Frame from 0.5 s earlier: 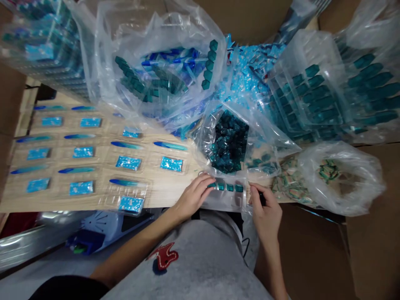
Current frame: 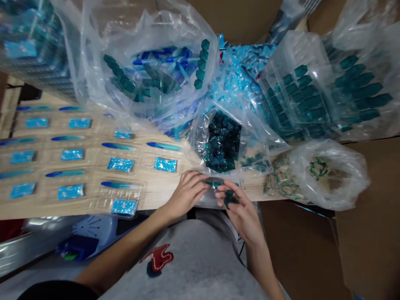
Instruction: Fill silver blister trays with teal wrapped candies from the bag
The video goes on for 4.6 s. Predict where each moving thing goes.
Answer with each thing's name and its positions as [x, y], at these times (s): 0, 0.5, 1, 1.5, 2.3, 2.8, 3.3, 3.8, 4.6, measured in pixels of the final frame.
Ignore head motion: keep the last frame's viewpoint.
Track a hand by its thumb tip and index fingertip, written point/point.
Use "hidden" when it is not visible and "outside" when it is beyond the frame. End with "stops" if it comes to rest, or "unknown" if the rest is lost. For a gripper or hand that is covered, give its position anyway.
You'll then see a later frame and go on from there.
clear blister tray: [219, 192] [219, 192] [219, 192] [219, 192] [219, 192] [219, 192] [219, 192] [218, 208] [226, 213]
teal wrapped candy: [229, 197] [213, 191] [209, 199] [208, 199] [199, 184] [200, 181] [202, 182] [197, 201] [189, 195]
left hand: [207, 190]/[211, 189] [208, 192]/[212, 189] [202, 204]/[206, 203] [200, 206]/[206, 201] [193, 201]/[195, 203] [204, 203]/[200, 201] [210, 204]/[207, 207] [198, 225]/[197, 189] [196, 205]/[200, 172]
right hand: [228, 202]/[227, 182] [219, 198]/[216, 185] [212, 203]/[208, 190] [206, 204]/[198, 190] [200, 187]/[195, 181] [204, 184]/[197, 178] [250, 199]/[247, 194] [250, 201]/[241, 190] [283, 217]/[265, 187]

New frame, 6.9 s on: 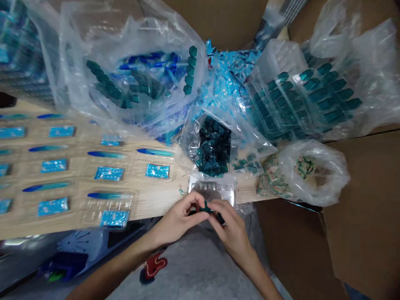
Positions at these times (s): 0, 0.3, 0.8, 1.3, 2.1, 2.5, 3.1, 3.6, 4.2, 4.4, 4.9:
teal wrapped candy: [206, 209] [213, 209] [229, 191] hidden hidden [230, 189] stops
teal wrapped candy: hidden hidden hidden [211, 146] [212, 154] [183, 167] [200, 176] [195, 187] [212, 169] [217, 163] [208, 188]
left hand: [209, 212]/[202, 209] [211, 214]/[215, 204] [206, 164]/[216, 160] [214, 149]/[218, 144] [210, 158]/[210, 151] [184, 168]/[183, 160] [198, 183]/[199, 170] [196, 191]/[197, 182] [192, 153]/[202, 143] [207, 169]/[211, 157] [200, 190]/[213, 179]
right hand: [210, 215]/[203, 205] [217, 217]/[211, 208] [230, 192]/[222, 187] [237, 201]/[230, 189] [219, 163]/[210, 163] [228, 155]/[223, 151] [206, 182]/[200, 180] [213, 186]/[201, 185] [221, 154]/[217, 148] [219, 164]/[214, 155] [216, 194]/[205, 177]

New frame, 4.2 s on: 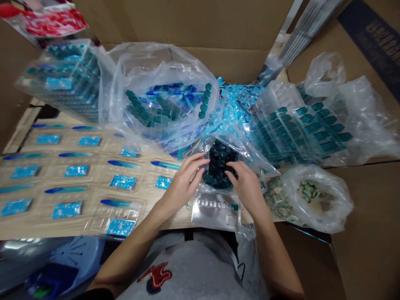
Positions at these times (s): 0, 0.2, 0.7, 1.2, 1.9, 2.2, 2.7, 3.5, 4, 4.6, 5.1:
teal wrapped candy: [220, 186] [225, 180] [218, 202] [220, 225] [217, 212] [221, 212] [228, 211] hidden hidden hidden [224, 205]
teal wrapped candy: hidden hidden hidden hidden hidden hidden hidden [253, 220] [234, 221] [220, 214] [216, 215]
left hand: [203, 170]/[212, 162] [217, 185]/[221, 175] [211, 204]/[223, 194] [206, 216]/[213, 215] [204, 214]/[210, 211] [218, 218]/[222, 215] [224, 212]/[228, 208] [223, 213]/[233, 209] [226, 225]/[233, 218] [215, 219]/[217, 218] [210, 219]/[216, 214]
right hand: [227, 172]/[223, 166] [226, 182]/[223, 173] [224, 209]/[218, 192] [222, 226]/[218, 217] [227, 209]/[220, 201] [242, 213]/[236, 212] [238, 220]/[234, 214] [250, 220]/[248, 206] [229, 228]/[232, 199] [222, 221]/[221, 208] [215, 222]/[216, 209]

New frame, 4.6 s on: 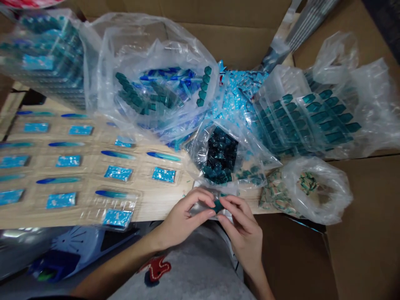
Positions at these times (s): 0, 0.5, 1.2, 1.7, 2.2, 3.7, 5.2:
teal wrapped candy: [217, 205] [214, 206] [216, 216] [212, 194] [215, 195] hidden hidden
teal wrapped candy: hidden hidden hidden hidden hidden [224, 193] [208, 194]
left hand: [212, 210]/[214, 209] [208, 210]/[213, 205] [206, 228]/[205, 227] [203, 201]/[207, 201] [232, 162]/[236, 158] [218, 187]/[223, 190] [210, 156]/[218, 154]
right hand: [219, 212]/[218, 200] [213, 213]/[213, 200] [217, 217]/[215, 210] [215, 203]/[205, 196] [217, 202]/[206, 195] [221, 200]/[220, 182] [205, 195]/[204, 192]

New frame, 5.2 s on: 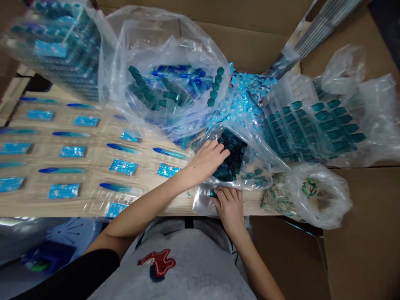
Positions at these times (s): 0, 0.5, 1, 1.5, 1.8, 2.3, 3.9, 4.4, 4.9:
clear blister tray: [216, 202] [216, 202] [216, 202] [216, 202] [216, 202] [216, 202] [230, 222] [344, 132] [343, 126]
teal wrapped candy: [236, 198] [236, 198] [236, 198] [236, 198] [236, 198] [236, 198] [271, 206] [367, 162] hidden
teal wrapped candy: [228, 197] [228, 197] [228, 197] [228, 197] [228, 197] [228, 197] [255, 203] [364, 146] hidden
teal wrapped candy: hidden hidden hidden [220, 195] [220, 195] [220, 195] [234, 199] [358, 130] hidden
teal wrapped candy: [213, 193] [212, 193] [211, 193] [211, 193] [211, 193] [211, 193] [214, 197] [353, 116] hidden
teal wrapped candy: hidden [213, 174] [187, 191] [202, 192] [202, 191] [201, 190] [193, 194] [339, 102] hidden
left hand: [218, 157]/[226, 155] [213, 176]/[217, 168] [188, 192]/[189, 187] [203, 196]/[204, 190] [209, 207]/[214, 203] [213, 213]/[214, 211] [207, 237]/[214, 167] [210, 208]/[222, 193] [230, 164]/[235, 164]
right hand: [211, 194]/[209, 191] [205, 194]/[202, 191] [213, 199]/[208, 190] [235, 204]/[232, 195] [247, 207]/[245, 199] [250, 217]/[245, 210] [277, 204]/[259, 177] [370, 162]/outside [398, 161]/outside

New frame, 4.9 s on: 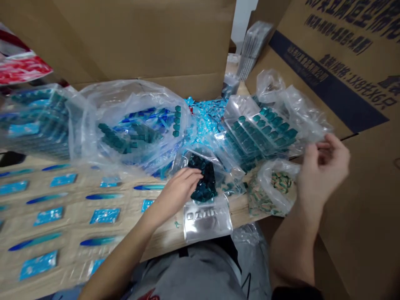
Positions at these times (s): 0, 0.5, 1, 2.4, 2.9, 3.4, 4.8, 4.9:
handful of teal candies: hidden hidden hidden [207, 197] [205, 203] [208, 217] [210, 220] [209, 224]
teal wrapped candy: hidden hidden hidden [190, 196] [183, 203] [192, 223] [188, 214] [186, 220]
left hand: [198, 182]/[205, 180] [213, 179]/[219, 162] [199, 169]/[205, 168] [184, 195]/[196, 187] [181, 201]/[177, 199] [183, 221]/[192, 219] [188, 219]/[193, 213] [187, 220]/[191, 218]
right hand: [306, 145]/[321, 133] [246, 194]/[238, 189] [221, 202]/[216, 196] [192, 197]/[195, 195] [192, 202]/[193, 198] [191, 224]/[193, 219] [208, 216]/[204, 214] [208, 217]/[204, 214]

